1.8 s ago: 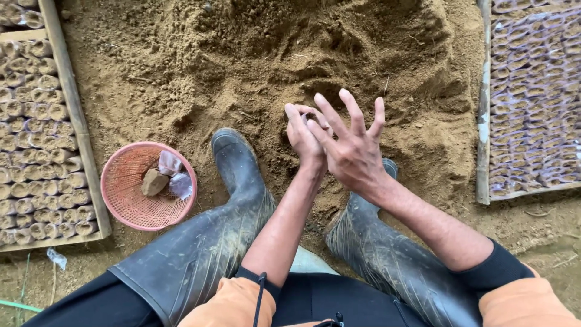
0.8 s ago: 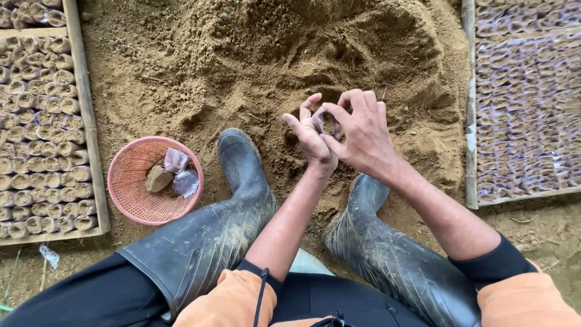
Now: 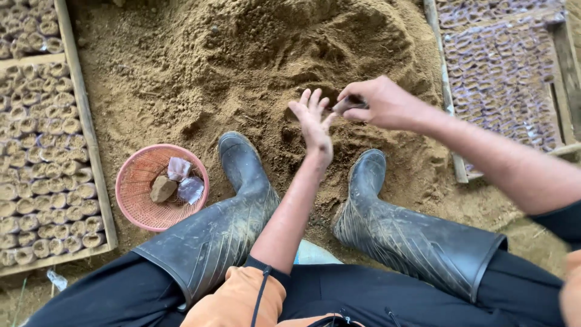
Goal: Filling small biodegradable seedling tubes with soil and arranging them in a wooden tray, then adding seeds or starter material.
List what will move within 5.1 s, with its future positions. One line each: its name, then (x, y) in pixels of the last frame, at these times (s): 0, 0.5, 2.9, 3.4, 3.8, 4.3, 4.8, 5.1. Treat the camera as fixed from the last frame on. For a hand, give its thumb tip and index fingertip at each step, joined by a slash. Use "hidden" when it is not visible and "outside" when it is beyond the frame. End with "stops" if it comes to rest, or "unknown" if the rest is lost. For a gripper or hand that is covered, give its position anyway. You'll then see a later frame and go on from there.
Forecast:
small soil-filled plastic seedling tube: (349, 104) (450, 117) hidden (559, 91) hidden hidden hidden hidden
left hand: (287, 102)/(308, 88) (340, 150)/(336, 120) (308, 153)/(320, 124) (307, 151)/(318, 123) (303, 152)/(311, 125) (299, 145)/(306, 125) (324, 117)/(321, 113) (306, 97)/(302, 100)
right hand: (346, 120)/(341, 107) (452, 119)/(448, 110) unknown

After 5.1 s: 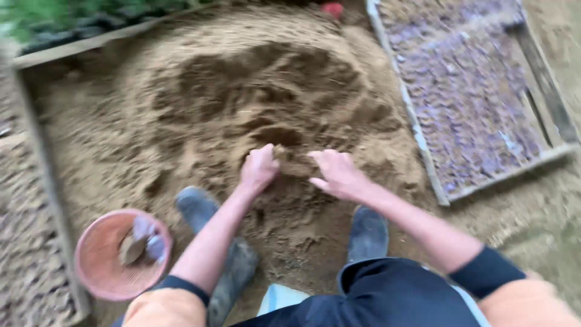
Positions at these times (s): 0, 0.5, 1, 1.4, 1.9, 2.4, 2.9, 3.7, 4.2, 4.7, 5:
small translucent plastic seedling tube: hidden hidden hidden hidden hidden hidden hidden hidden (124, 216) (236, 148) (271, 158)
left hand: (277, 158)/(274, 160) (260, 124)/(278, 134) (257, 130)/(275, 132) (243, 132)/(277, 137) (218, 104)/(241, 111) (133, 151)/(125, 173) (187, 226)/(168, 220) (164, 239)/(160, 230) (128, 225)/(126, 222) (240, 153)/(241, 161) (267, 165)/(267, 166)
right hand: (314, 181)/(313, 153) (308, 165)/(299, 132) (284, 168)/(271, 136) (285, 173)/(269, 145) (256, 183)/(272, 148) (299, 149)/(288, 139) (287, 144)/(289, 138) (288, 146)/(291, 137) (274, 153)/(289, 158) (279, 171)/(280, 156) (286, 149)/(278, 148)

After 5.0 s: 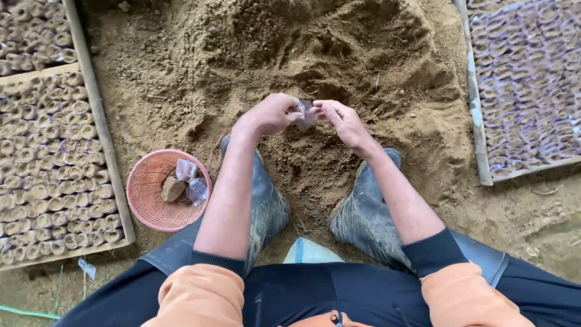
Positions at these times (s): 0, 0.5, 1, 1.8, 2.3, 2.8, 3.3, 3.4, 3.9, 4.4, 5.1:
small translucent plastic seedling tube: (305, 114) (313, 100) (315, 104) (318, 90) (318, 88) (319, 90) (315, 93) (315, 94) (310, 98) (277, 77) (314, 122)
left hand: (301, 122)/(300, 124) (310, 105)/(307, 92) (312, 100)/(313, 109) (306, 93)/(310, 92) (306, 94)/(308, 93) (295, 86)/(294, 82) (311, 85)/(300, 77) (311, 89)/(300, 78) (314, 94)/(301, 75) (271, 74)/(266, 53) (306, 131)/(309, 132)
right hand: (323, 105)/(312, 104) (318, 102)/(320, 91) (317, 106)/(318, 108) (323, 91)/(322, 98) (321, 90)/(320, 93) (325, 85)/(323, 89) (317, 88)/(315, 91) (316, 91)/(315, 92) (305, 107)/(307, 99) (295, 140)/(322, 103) (327, 116)/(327, 103)

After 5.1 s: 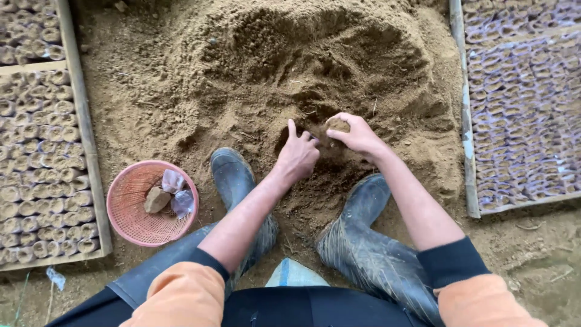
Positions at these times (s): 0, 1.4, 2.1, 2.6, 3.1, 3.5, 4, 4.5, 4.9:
right hand: (327, 138)/(328, 124) (325, 153)/(321, 134) (326, 159)/(325, 131) (324, 152)/(304, 134) (331, 150)/(326, 137) (326, 152)/(314, 137) (334, 146)/(327, 137) (330, 141)/(314, 120) (333, 156)/(328, 141)

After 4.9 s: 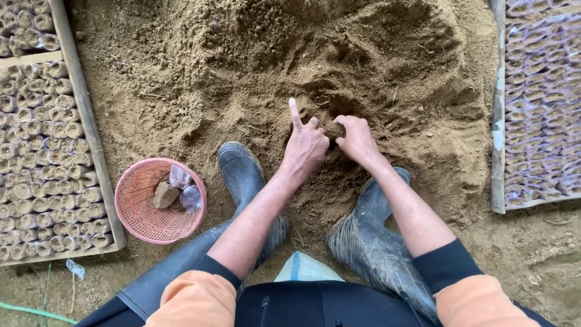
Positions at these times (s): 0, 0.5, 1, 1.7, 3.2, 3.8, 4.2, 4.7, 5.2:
right hand: (340, 142)/(334, 126) (340, 147)/(312, 116) (340, 144)/(336, 129) (353, 122)/(342, 109) (334, 144)/(332, 129) (343, 128)/(330, 108) (333, 139)/(328, 126) (341, 145)/(314, 112) (336, 136)/(332, 125)

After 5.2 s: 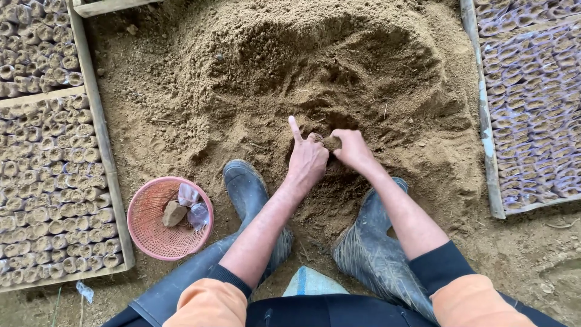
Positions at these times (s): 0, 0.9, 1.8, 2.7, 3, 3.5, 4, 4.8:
left hand: (316, 152)/(315, 154) (317, 152)/(317, 153) (318, 149)/(318, 151) (323, 149)/(319, 148) (310, 146)/(310, 121) (328, 155)/(333, 127) (333, 152)/(331, 144) (335, 157)/(335, 139)
right hand: (335, 155)/(331, 144) (336, 154)/(331, 143) (342, 148)/(339, 126) (330, 150)/(312, 124) (330, 137)/(319, 118) (327, 143)/(318, 130) (343, 129)/(313, 129) (345, 132)/(321, 137)

